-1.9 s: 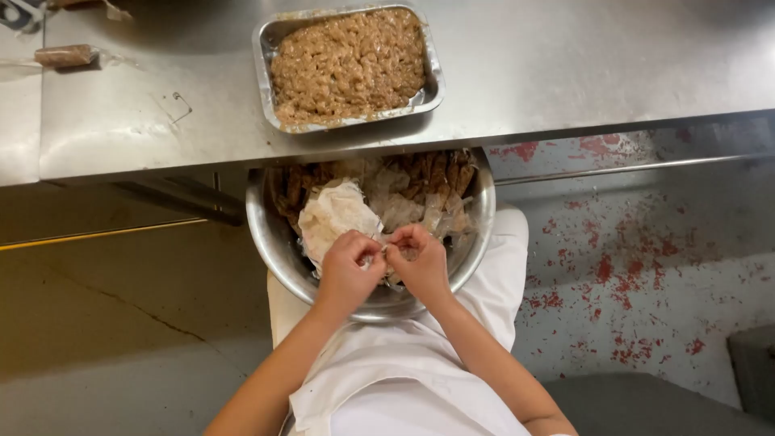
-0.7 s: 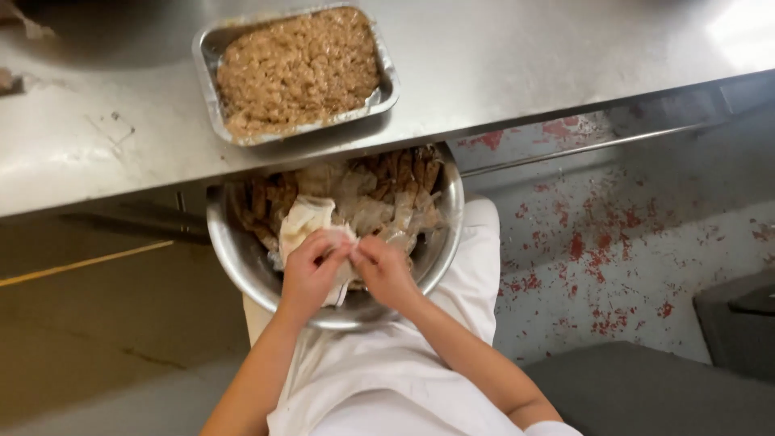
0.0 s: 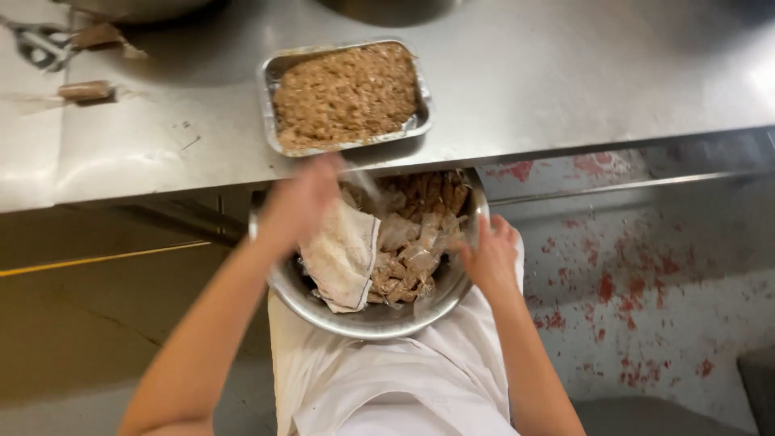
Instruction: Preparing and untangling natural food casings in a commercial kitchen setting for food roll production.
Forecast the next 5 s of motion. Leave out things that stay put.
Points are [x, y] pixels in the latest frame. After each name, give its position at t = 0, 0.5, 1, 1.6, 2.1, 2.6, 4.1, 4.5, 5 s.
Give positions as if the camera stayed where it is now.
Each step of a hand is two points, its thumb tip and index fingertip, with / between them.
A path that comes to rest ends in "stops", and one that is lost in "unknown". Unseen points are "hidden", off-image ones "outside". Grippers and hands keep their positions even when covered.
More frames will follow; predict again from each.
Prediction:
meat roll in translucent casing: hidden [453, 242] [402, 287] [397, 273] [469, 248] [406, 234] [388, 274] stops
left hand: [330, 179]/[329, 142] [452, 249]/[450, 251] [365, 204]/[373, 216] [388, 275]/[388, 270] [312, 147]/[328, 108] [386, 266]/[391, 285] [384, 270]/[384, 266] [382, 273]/[382, 271] [388, 275]/[391, 273]
right hand: [461, 247]/[480, 220] [475, 222]/[460, 210] [400, 266]/[389, 273] [395, 268]/[395, 282] [476, 245]/[466, 255] [422, 216]/[415, 221] [395, 263]/[391, 253] [391, 269]/[392, 259] [389, 269]/[380, 267]

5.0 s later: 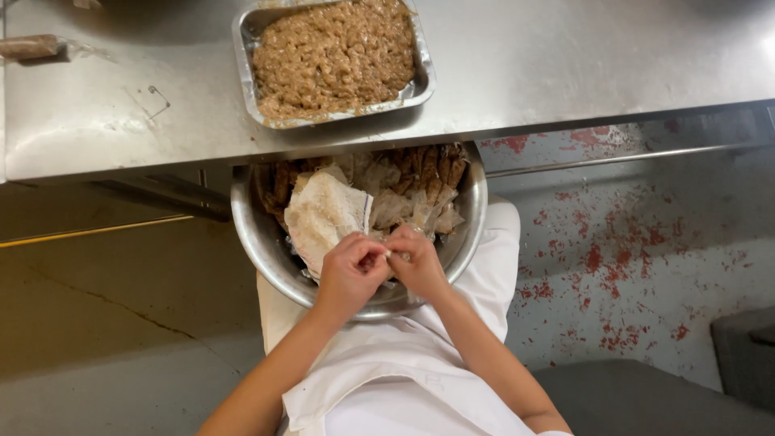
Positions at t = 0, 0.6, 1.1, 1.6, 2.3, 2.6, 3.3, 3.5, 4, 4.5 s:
white cloth with dark stitched edge: [326, 216] [341, 235] [332, 226] stops
meat roll in translucent casing: [387, 259] [377, 246] [385, 230] hidden hidden hidden hidden hidden hidden hidden
meat roll in translucent casing: hidden hidden hidden hidden [400, 268] [406, 255] [428, 248] [422, 239] [360, 248] [372, 254]
left hand: [383, 258]/[387, 256] [377, 231]/[373, 229] [384, 217]/[362, 178] [374, 156]/[358, 101] [374, 193]/[375, 204] [396, 249]/[409, 222] [277, 106]/[302, 93] [259, 170]/[262, 130] [350, 218]/[358, 227] [368, 247]/[368, 249]
right hand: [385, 250]/[375, 249] [376, 240]/[375, 248] [390, 218]/[378, 219] [448, 237]/[440, 239] [404, 249]/[399, 260] [393, 232]/[388, 248] [430, 239]/[422, 251] [424, 231]/[420, 241] [374, 225]/[370, 226] [376, 238]/[370, 232]

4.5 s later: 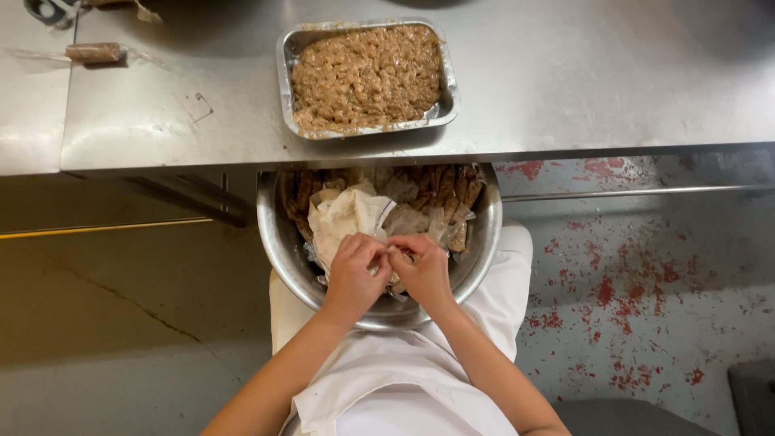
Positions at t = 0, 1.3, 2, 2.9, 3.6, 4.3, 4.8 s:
white cloth with dark stitched edge: [348, 222] [359, 227] [332, 233] stops
meat roll in translucent casing: [389, 262] [376, 257] [351, 108] hidden hidden hidden hidden
meat roll in translucent casing: hidden hidden hidden [411, 284] [421, 268] [410, 252] [379, 268]
left hand: [385, 255]/[386, 256] [371, 228]/[376, 249] [333, 156]/[328, 121] [373, 193]/[380, 214] [412, 260]/[409, 253] [409, 241]/[412, 256] [289, 155]/[288, 158]
right hand: [393, 247]/[388, 241] [378, 255]/[373, 260] [450, 233]/[455, 240] [417, 262]/[406, 268] [425, 260]/[422, 266] [390, 235]/[399, 230] [376, 253]/[372, 254]

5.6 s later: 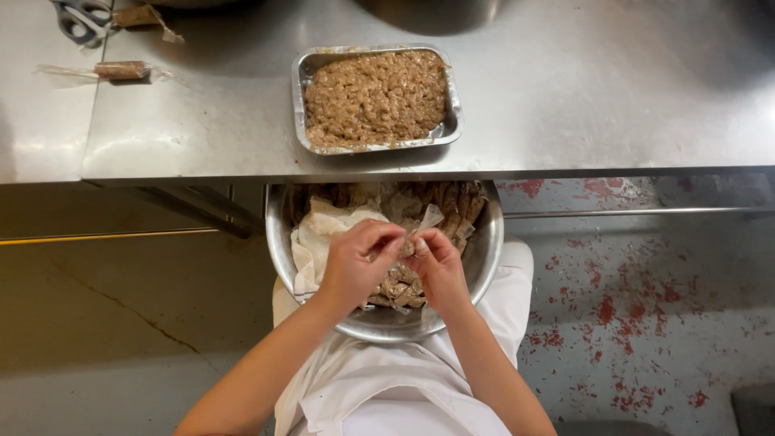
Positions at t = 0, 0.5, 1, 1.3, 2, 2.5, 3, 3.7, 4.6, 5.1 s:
white cloth with dark stitched edge: [325, 239] [325, 239] [325, 239] [325, 239] [325, 239] [355, 246] [355, 236] [340, 243] stops
meat roll in translucent casing: [409, 246] [406, 254] [406, 270] [399, 275] [408, 288] [397, 271] [400, 245] hidden hidden hidden
meat roll in translucent casing: hidden hidden hidden hidden hidden hidden hidden [447, 247] [415, 284] [402, 268]
left hand: [406, 244]/[407, 235] [276, 146]/[273, 141] [401, 259]/[403, 255] [400, 267]/[395, 261] [409, 266]/[411, 262] [395, 266]/[389, 252] [405, 250]/[378, 204] [442, 260]/[437, 236] [381, 191]/[397, 185] [413, 238]/[410, 263]
right hand: [417, 238]/[414, 240] [426, 242]/[420, 247] [406, 255]/[402, 254] [401, 261]/[412, 253] [407, 271]/[402, 272] [399, 263]/[393, 269] [411, 237]/[400, 228] [471, 233]/[462, 234] [411, 273]/[401, 275] [404, 263]/[395, 273]

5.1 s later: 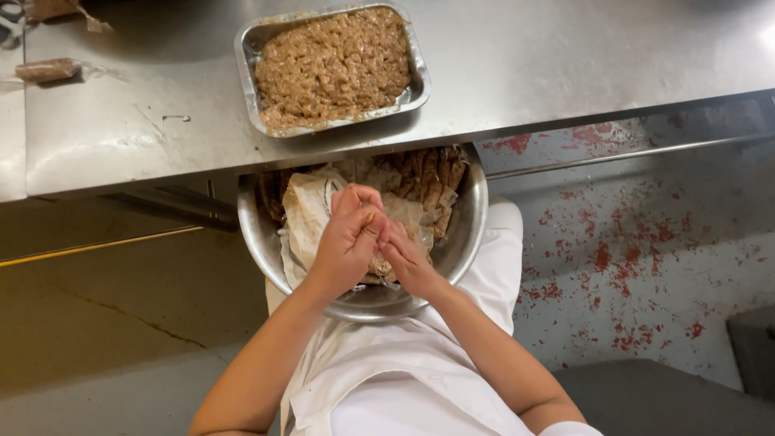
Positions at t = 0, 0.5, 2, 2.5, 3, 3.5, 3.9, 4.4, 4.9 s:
small metal pin: [177, 117] [177, 117] [177, 117] [188, 126] [198, 134] [225, 128] [203, 121] [174, 111] [142, 100]
meat roll in translucent casing: [379, 247] [376, 241] [390, 258] [381, 262] [396, 247] [383, 256] [382, 251] [385, 249] [375, 241]
left hand: [382, 215]/[384, 242] [379, 230]/[389, 213] [340, 138]/[285, 73] [220, 131]/[191, 98] [213, 179]/[191, 135] [233, 157]/[215, 112] [236, 173]/[251, 170] [370, 238]/[374, 241] [299, 166]/[298, 141]
right hand: [383, 240]/[376, 251] [388, 224]/[362, 231] [395, 254]/[390, 265] [382, 258]/[385, 273] [401, 241]/[389, 250] [401, 245]/[390, 250] [402, 233]/[393, 235] [394, 227]/[387, 229] [391, 233]/[386, 241]

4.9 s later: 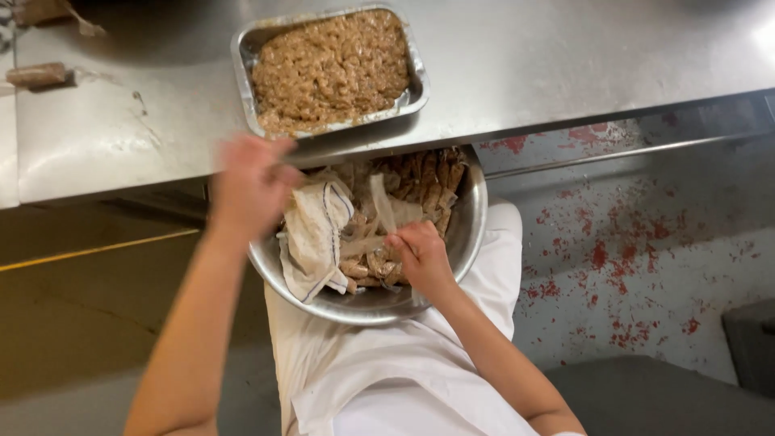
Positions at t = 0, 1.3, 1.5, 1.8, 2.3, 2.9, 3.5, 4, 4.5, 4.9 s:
white cloth with dark stitched edge: [315, 234] [315, 234] [315, 234] [315, 234] [319, 231] [342, 241] [339, 240] [362, 236] [281, 212] [281, 212]
meat roll in translucent casing: [375, 245] [382, 261] [376, 265] [384, 265] [387, 261] [373, 261] [153, 18] hidden hidden hidden
left hand: [296, 171]/[295, 146] [375, 256]/[374, 253] [376, 262]/[374, 253] [371, 257]/[376, 256] [316, 226]/[312, 220] [339, 223]/[346, 226] [195, 55]/outside [384, 273]/[383, 224] [383, 243]/[393, 218] [415, 223]/[423, 223]
right hand: [391, 237]/[386, 245] [383, 252]/[382, 241] [380, 256]/[377, 249] [383, 252]/[381, 239] [387, 244]/[375, 246] [379, 254]/[372, 259] [373, 243]/[366, 228] [378, 224]/[379, 206] [418, 223]/[420, 222] [414, 231]/[401, 218]

